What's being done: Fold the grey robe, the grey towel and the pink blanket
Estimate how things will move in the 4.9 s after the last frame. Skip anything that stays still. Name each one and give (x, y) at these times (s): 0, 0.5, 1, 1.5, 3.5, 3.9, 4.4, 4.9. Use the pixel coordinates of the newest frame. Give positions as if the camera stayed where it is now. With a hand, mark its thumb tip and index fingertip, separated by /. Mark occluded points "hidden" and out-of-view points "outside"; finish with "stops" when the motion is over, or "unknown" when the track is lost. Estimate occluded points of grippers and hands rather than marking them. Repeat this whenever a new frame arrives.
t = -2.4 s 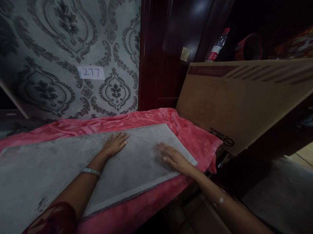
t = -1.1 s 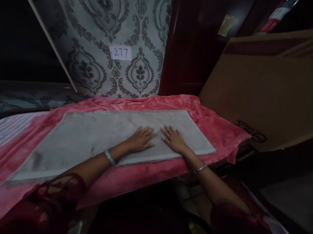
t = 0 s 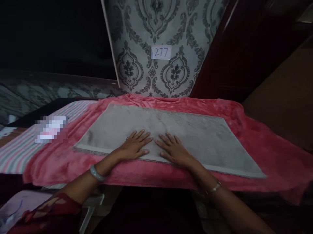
grey towel: (164, 135) (164, 135) (164, 135) (160, 136) (192, 138) (190, 138) (185, 137) (184, 137)
left hand: (148, 152)/(153, 139) (118, 146)/(121, 135) (91, 147)/(87, 142) (83, 140)/(82, 144) (145, 106)/(145, 106) (173, 152)/(179, 138) (170, 151)/(176, 150) (176, 154)/(182, 154)
right hand: (160, 153)/(156, 141) (167, 156)/(160, 143) (160, 156)/(155, 145) (160, 157)/(155, 145) (173, 132)/(168, 124) (179, 128)/(172, 125) (173, 120)/(175, 112) (175, 121)/(177, 114)

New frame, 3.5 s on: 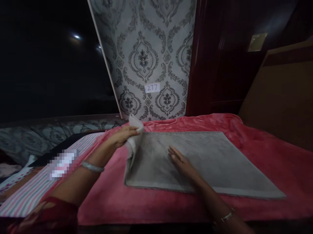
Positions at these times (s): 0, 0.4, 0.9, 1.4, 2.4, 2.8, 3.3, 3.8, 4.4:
left hand: (141, 134)/(143, 133) (176, 176)/(180, 160) (173, 175)/(179, 173) (180, 179)/(186, 178) (192, 189)/(195, 186) (160, 176)/(159, 161) (159, 146)/(162, 140) (160, 148)/(162, 140) (158, 147)/(157, 140)
right hand: (171, 154)/(168, 146) (178, 149)/(172, 147) (172, 142)/(173, 133) (176, 142)/(176, 135) (178, 143)/(179, 134) (160, 161)/(158, 150) (151, 178)/(145, 162) (156, 190)/(147, 170) (166, 142)/(165, 135)

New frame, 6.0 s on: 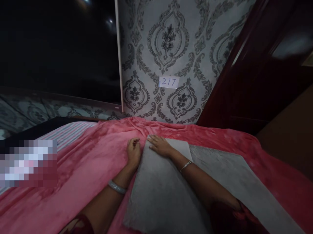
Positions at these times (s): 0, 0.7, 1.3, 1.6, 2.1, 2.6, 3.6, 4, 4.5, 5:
grey towel: (198, 184) (198, 184) (196, 182) (198, 182) (197, 187) (203, 192) (162, 196) (160, 192) (163, 193) (156, 178)
left hand: (137, 143)/(139, 139) (142, 144)/(144, 141) (148, 145)/(147, 139) (149, 146)/(146, 138) (153, 148)/(151, 145) (158, 143)/(154, 143) unknown
right hand: (149, 148)/(146, 139) (159, 170)/(156, 155) (169, 197)/(164, 175) (168, 199)/(165, 177) (168, 200)/(166, 178) (144, 220)/(148, 182) outside/(102, 209) (157, 203)/(158, 179) (162, 213)/(154, 189) (243, 201)/(241, 186)

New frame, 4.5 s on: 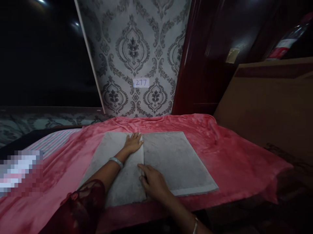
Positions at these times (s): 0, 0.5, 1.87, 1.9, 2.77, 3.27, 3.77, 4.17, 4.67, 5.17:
grey towel: (144, 165) (142, 161) (123, 170) (123, 171) (124, 167) (124, 169) (124, 166) (123, 171) stops
right hand: (144, 177)/(138, 165) (199, 158)/(199, 149) (108, 158)/(111, 144) (108, 161)/(110, 147) (155, 150)/(154, 147) (155, 152)/(153, 149) (155, 150)/(153, 148) (129, 162)/(127, 148) (122, 155)/(118, 146) (116, 141)/(115, 136)

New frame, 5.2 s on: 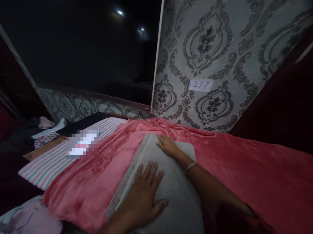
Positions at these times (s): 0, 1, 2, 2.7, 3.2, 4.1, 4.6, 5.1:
left hand: (165, 203)/(165, 173) (165, 205)/(165, 173) (153, 206)/(151, 180) (141, 216)/(148, 198) (137, 214)/(146, 196) outside/(194, 218) outside/(194, 222) outside/(164, 210)
right hand: (156, 142)/(155, 135) (154, 136)/(154, 137) (157, 153)/(153, 143) (144, 185)/(135, 170) (150, 141)/(150, 134) (171, 169)/(166, 155) (177, 145)/(173, 139) (149, 177)/(143, 161)

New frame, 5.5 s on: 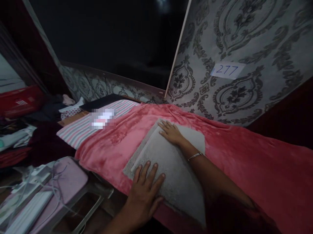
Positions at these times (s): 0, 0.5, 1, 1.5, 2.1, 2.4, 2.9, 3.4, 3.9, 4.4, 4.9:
left hand: (157, 192)/(165, 176) (153, 187)/(158, 172) (144, 182)/(148, 166) (171, 202)/(180, 182) (186, 175)/(194, 165) (192, 158)/(199, 149) (193, 136)/(195, 130) (184, 148)/(190, 141) (176, 129)/(178, 124) (178, 127)/(178, 119) (173, 133)/(174, 125)
right hand: (159, 131)/(158, 123) (157, 136)/(157, 126) (167, 136)/(167, 126) (173, 172)/(169, 156) (171, 199)/(164, 174) (173, 197)/(165, 175) (175, 198)/(167, 174) (169, 180)/(162, 163) (160, 186)/(153, 162) (159, 187)/(152, 162) (157, 186)/(150, 164)

